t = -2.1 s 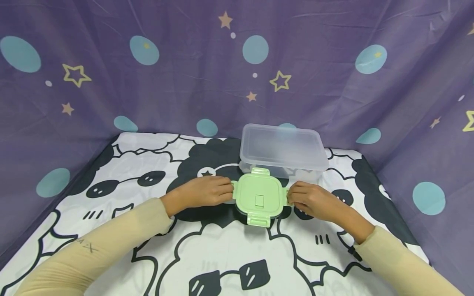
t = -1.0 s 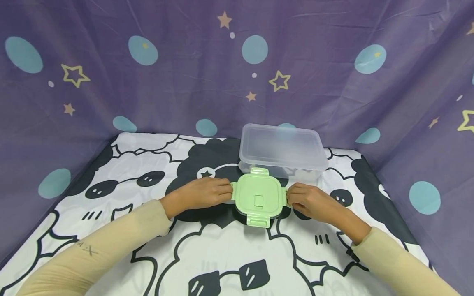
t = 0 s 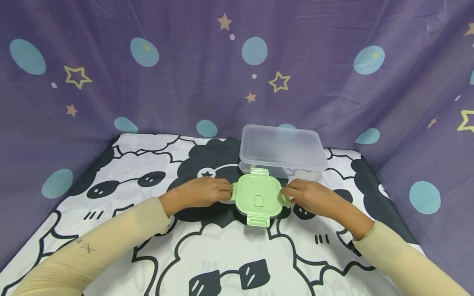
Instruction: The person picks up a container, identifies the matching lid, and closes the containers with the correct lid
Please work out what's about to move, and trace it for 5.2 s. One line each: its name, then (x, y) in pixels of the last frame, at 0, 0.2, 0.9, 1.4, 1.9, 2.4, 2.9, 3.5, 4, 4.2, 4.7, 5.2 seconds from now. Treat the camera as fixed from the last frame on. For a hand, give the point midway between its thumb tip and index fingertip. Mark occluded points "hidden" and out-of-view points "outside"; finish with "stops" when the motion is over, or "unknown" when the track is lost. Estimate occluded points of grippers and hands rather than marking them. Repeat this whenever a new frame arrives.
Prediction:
left hand: (222, 198) (224, 198) (230, 197) (232, 195) (233, 196) (233, 194) (235, 195) (235, 195) (235, 195) (235, 195) (235, 203) (236, 210)
right hand: (282, 200) (280, 200) (277, 199) (277, 198) (275, 196) (274, 197) (274, 196) (274, 196) (274, 195) (275, 195) (275, 191) (272, 187)

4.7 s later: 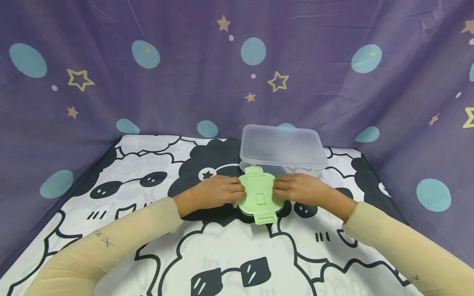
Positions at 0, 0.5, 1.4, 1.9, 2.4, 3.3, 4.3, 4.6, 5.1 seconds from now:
left hand: (236, 202) (236, 209) (230, 187) (230, 192) (230, 203) (228, 200) (229, 206) (226, 201) (225, 198)
right hand: (276, 190) (272, 186) (275, 200) (276, 199) (274, 190) (275, 198) (278, 200) stops

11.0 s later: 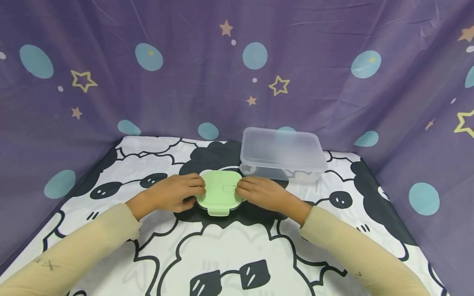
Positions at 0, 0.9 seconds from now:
small square container with green clip lid: (220, 192) (209, 171)
left hand: (194, 198) (186, 177)
right hand: (237, 192) (223, 173)

